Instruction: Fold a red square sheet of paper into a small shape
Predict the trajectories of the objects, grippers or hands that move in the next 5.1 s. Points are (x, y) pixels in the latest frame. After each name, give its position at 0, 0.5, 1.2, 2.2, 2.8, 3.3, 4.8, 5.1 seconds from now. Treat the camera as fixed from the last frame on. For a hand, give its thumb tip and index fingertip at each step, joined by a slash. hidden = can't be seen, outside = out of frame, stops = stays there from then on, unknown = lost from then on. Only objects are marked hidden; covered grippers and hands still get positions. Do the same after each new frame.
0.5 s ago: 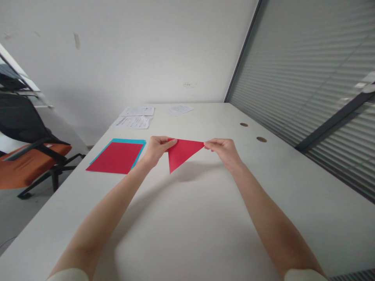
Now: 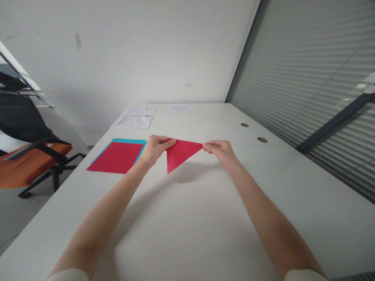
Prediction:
red paper folded into a triangle: (180, 152) (183, 158) (189, 164) (195, 170) (198, 166) (207, 155) (205, 147) (207, 148)
left hand: (178, 140)/(177, 142) (182, 145)/(181, 149) (192, 151)/(192, 152) (195, 157)/(194, 161) (194, 158)/(191, 167) (190, 156)/(189, 156) (181, 140)/(180, 144) (183, 140)/(181, 140)
right hand: (202, 145)/(202, 146) (204, 142)/(202, 144) (196, 152)/(196, 156) (193, 153)/(192, 156) (199, 148)/(198, 152) (210, 139)/(211, 141) (217, 134)/(216, 138) (217, 133)/(216, 137)

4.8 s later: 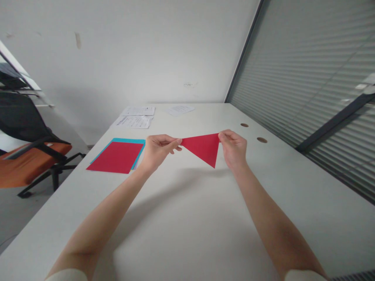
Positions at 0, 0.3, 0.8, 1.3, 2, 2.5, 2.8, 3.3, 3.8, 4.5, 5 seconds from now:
red paper folded into a triangle: (206, 147) (207, 148) (206, 148) (209, 141) (190, 140) (191, 142) (192, 142) (193, 141) (193, 141) (187, 156) (190, 160)
left hand: (182, 139)/(180, 143) (184, 139)/(182, 139) (184, 139)/(182, 143) (182, 136)/(179, 140) (181, 138)/(181, 140) (177, 135)/(175, 139) (177, 136)/(176, 138) (177, 136)/(175, 140) (176, 134)/(176, 139) (176, 150)/(171, 141) (191, 179)/(192, 172)
right hand: (218, 133)/(217, 137) (218, 133)/(217, 136) (216, 134)/(215, 137) (219, 134)/(217, 138) (200, 140)/(200, 144) (205, 139)/(205, 138) (210, 137)/(215, 131) (216, 133)/(214, 136) (216, 133)/(216, 137) (199, 149)/(202, 152) (200, 153)/(202, 155)

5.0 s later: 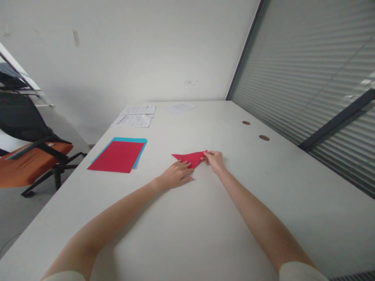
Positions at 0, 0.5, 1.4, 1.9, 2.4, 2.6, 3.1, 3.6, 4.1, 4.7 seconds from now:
left hand: (192, 179)/(193, 171) (191, 180)/(193, 171) (177, 159)/(177, 155) (193, 181)/(194, 171) (192, 181)/(193, 170) (192, 181)/(192, 171) (191, 180)/(192, 171) (188, 175)/(188, 170) (186, 171)/(188, 165) (186, 175)/(188, 167)
right hand: (202, 152)/(203, 154) (200, 158)/(197, 156) (194, 173)/(193, 168) (194, 173)/(193, 166) (207, 161)/(205, 158) (204, 162)/(202, 157) (199, 172)/(197, 166) (204, 164)/(203, 162) (204, 164)/(204, 167) (205, 170)/(202, 167)

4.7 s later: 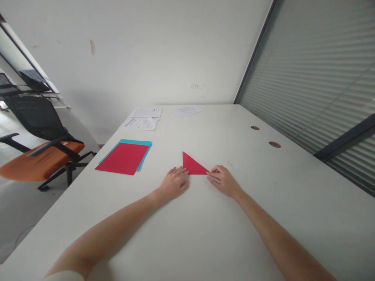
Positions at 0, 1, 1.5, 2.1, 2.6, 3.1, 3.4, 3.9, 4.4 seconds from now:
left hand: (188, 182)/(190, 173) (186, 184)/(188, 178) (192, 193)/(190, 184) (189, 192)/(191, 185) (189, 194)/(188, 185) (190, 193)/(189, 183) (189, 192)/(189, 184) (188, 191)/(188, 182) (185, 179)/(189, 172)
right hand: (208, 178)/(205, 175) (207, 178)/(204, 178) (188, 177)/(183, 170) (177, 182)/(176, 171) (175, 170)/(174, 163) (183, 165)/(182, 159) (180, 173)/(178, 165) (176, 162)/(174, 157) (188, 167)/(189, 164)

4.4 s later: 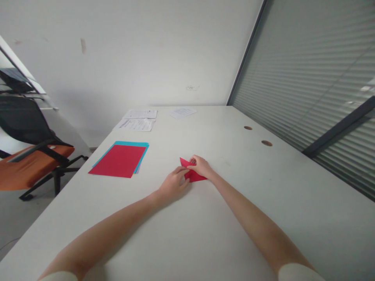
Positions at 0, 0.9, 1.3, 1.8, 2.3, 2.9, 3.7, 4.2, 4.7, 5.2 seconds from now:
red paper folded into a triangle: (193, 173) (194, 155) (188, 147) (186, 146) (188, 146) (180, 136) (192, 160) (193, 164) stops
left hand: (187, 179)/(191, 171) (181, 141)/(178, 140) (168, 132)/(164, 133) (170, 133)/(163, 141) (171, 134)/(164, 143) (157, 127)/(151, 135) (176, 153)/(173, 154) (191, 183)/(190, 171) (189, 183)/(189, 169) (187, 182)/(186, 168)
right hand: (188, 167)/(189, 164) (201, 150)/(201, 153) (210, 145)/(212, 148) (212, 141)/(213, 142) (215, 137)/(215, 141) (222, 135)/(223, 138) (202, 154)/(207, 144) (199, 160)/(199, 154) (186, 183)/(190, 173) (183, 183)/(188, 172)

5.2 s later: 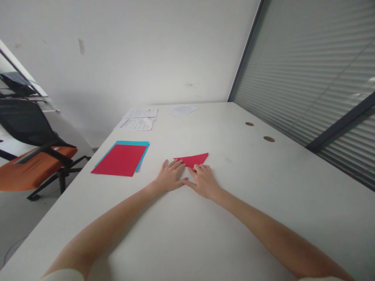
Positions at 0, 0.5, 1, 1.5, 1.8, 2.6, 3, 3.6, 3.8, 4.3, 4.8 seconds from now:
left hand: (187, 179)/(187, 165) (186, 180)/(187, 166) (187, 180)/(186, 165) (184, 174)/(179, 160) (190, 183)/(192, 169) (188, 179)/(186, 167) (181, 171)/(178, 161) (192, 184)/(192, 172) (189, 179)/(187, 167) (190, 182)/(192, 170) (192, 184)/(194, 172)
right hand: (183, 180)/(188, 169) (181, 177)/(186, 167) (182, 179)/(190, 170) (187, 184)/(194, 171) (188, 184)/(194, 172) stops

